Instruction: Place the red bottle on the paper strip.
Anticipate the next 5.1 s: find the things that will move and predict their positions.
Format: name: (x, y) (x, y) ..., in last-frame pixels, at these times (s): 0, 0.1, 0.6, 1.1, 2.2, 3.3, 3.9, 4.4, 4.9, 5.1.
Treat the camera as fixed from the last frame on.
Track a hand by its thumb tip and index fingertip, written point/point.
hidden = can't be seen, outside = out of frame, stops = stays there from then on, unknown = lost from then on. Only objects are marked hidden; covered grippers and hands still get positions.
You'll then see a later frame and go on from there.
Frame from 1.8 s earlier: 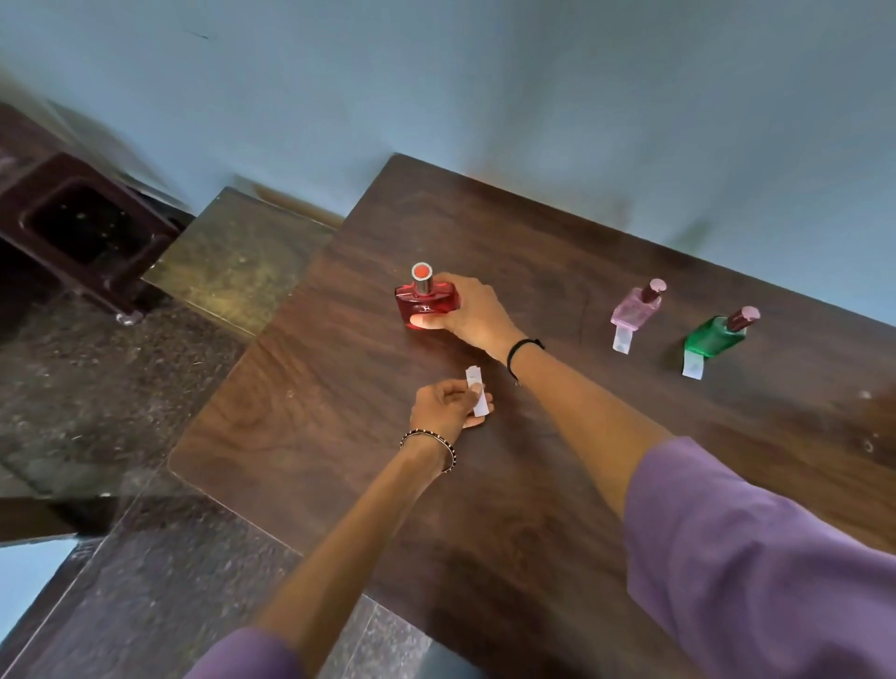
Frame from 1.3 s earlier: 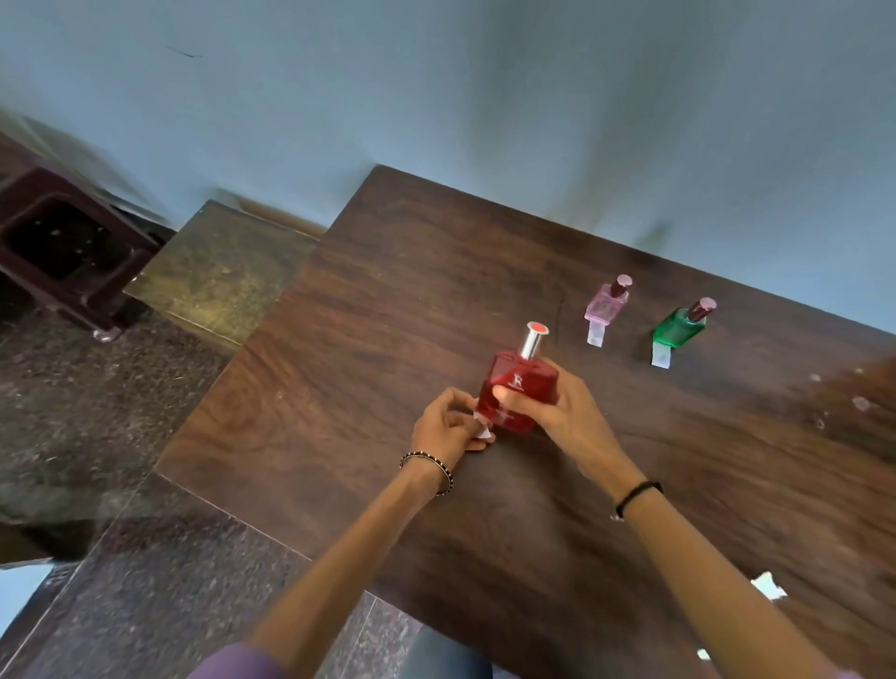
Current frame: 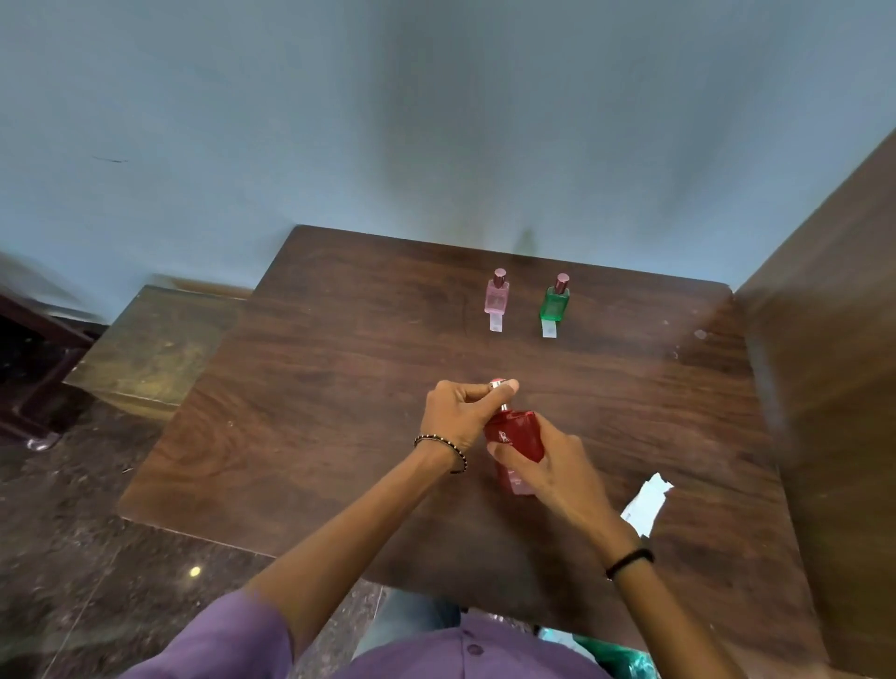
red perfume bottle: (515, 448) (516, 436) (525, 447) (528, 445) (546, 415) (542, 420) (532, 428) (543, 430) (569, 462) (557, 461)
silver bottle cap with red top: (500, 391) (500, 387) (516, 383) (520, 383) (509, 373) (499, 370) (504, 375) (514, 379) (515, 380) (525, 380)
white paper strip: hidden hidden hidden hidden (518, 387) (518, 383) (518, 394) (527, 398) (531, 388) (542, 388)
left hand: (516, 382)/(510, 408) (515, 378)/(511, 403) (528, 375)/(525, 400) (529, 362)/(520, 387) (516, 353)/(517, 374) (508, 352)/(513, 371) (512, 357)/(520, 377) (522, 360)/(528, 376) (520, 359)/(530, 375) (531, 359)/(539, 375)
right hand: (488, 440)/(505, 425) (493, 436)/(517, 420) (504, 435)/(504, 416) (507, 433)/(504, 421) (521, 423)/(533, 362) (516, 425)/(541, 363) (507, 436)/(529, 376) (514, 440)/(541, 374) (545, 442)/(538, 424) (549, 435)/(527, 428)

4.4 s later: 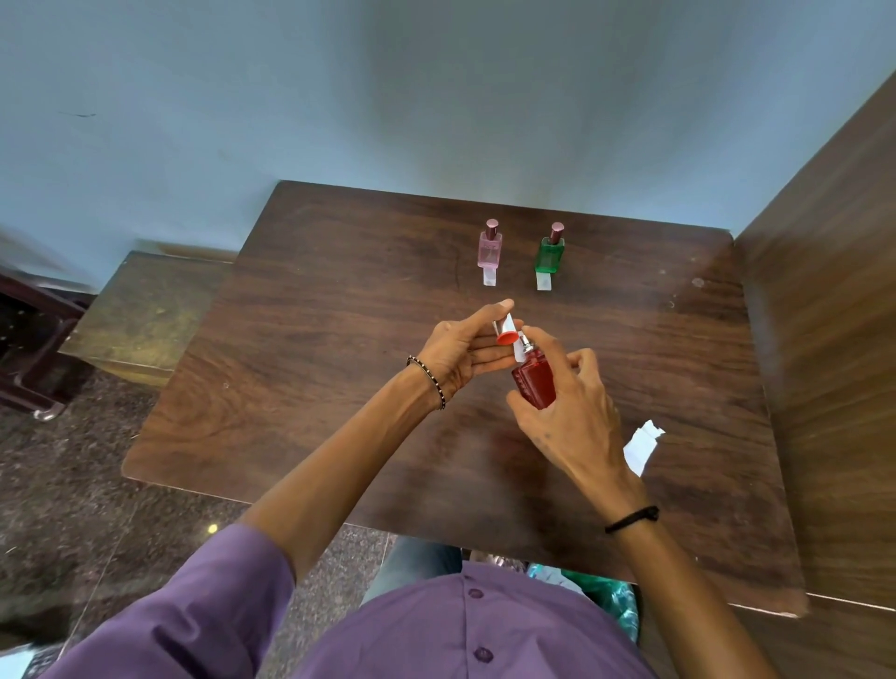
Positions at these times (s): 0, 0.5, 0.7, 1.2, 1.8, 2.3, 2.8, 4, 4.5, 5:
red perfume bottle: (535, 379) (561, 410) (549, 410) (542, 400) (547, 401) (560, 405) (550, 400) (606, 344) (646, 281) (627, 244)
silver bottle cap with red top: (505, 329) (506, 330) (517, 330) (532, 333) (547, 336) (563, 338) (551, 331) (618, 284) (669, 229) (653, 207)
white paper strip: (519, 349) (523, 339) (535, 339) (545, 338) (554, 347) (568, 338) (558, 339) (559, 346) (598, 311) (606, 290)
left hand: (514, 310)/(520, 327) (512, 310)/(522, 327) (522, 309)/(532, 325) (533, 317)/(543, 338) (550, 322)/(550, 344) (561, 323)/(570, 348) (552, 324)/(556, 351) (556, 350)/(545, 332) (598, 312)/(593, 309) (595, 297)/(599, 293)
right hand: (506, 390)/(533, 324) (537, 391)/(531, 375) (541, 384)/(520, 379) (541, 366)/(522, 371) (553, 359)/(538, 378) (565, 365)/(557, 394) (558, 360)/(544, 377) (607, 323)/(603, 323) (650, 270)/(652, 269) (633, 242)/(634, 232)

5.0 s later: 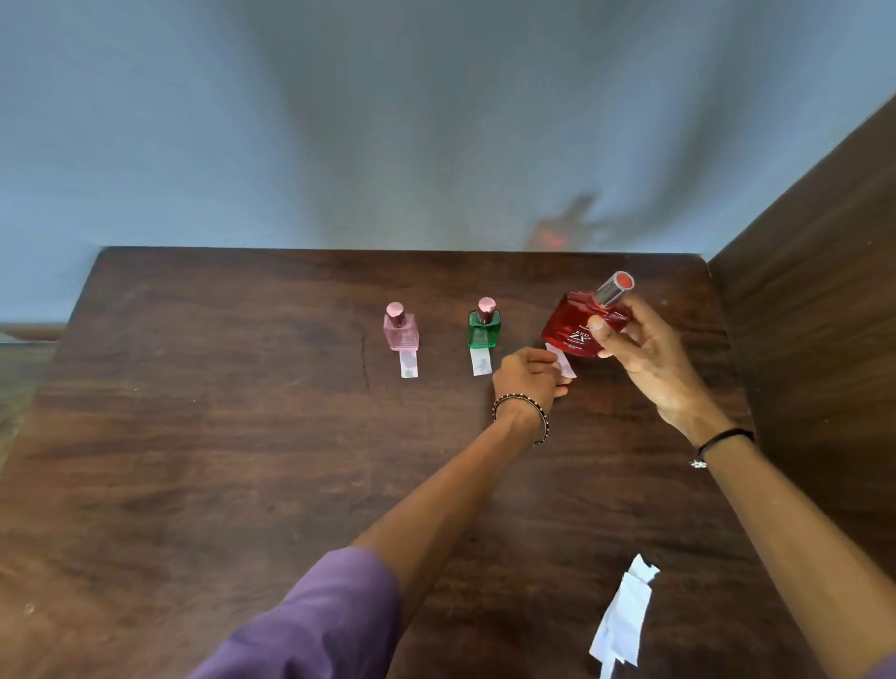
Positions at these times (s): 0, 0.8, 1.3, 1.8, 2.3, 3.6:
red perfume bottle: (582, 323) (562, 314) stops
silver bottle cap with red top: (615, 287) (585, 287) stops
bunch of white paper strips: (624, 615) (624, 615) (624, 615) (624, 615) (624, 615) (704, 646)
left hand: (548, 375)/(552, 366) (543, 353)/(557, 355) (544, 368)/(553, 356) (543, 414)/(543, 389) (555, 553)/(559, 525) (569, 660)/(592, 633)
right hand: (591, 321)/(590, 298) (571, 320)/(564, 300) (573, 345)/(583, 303) (571, 414)/(584, 393) (606, 545)/(614, 523) outside/(688, 651)

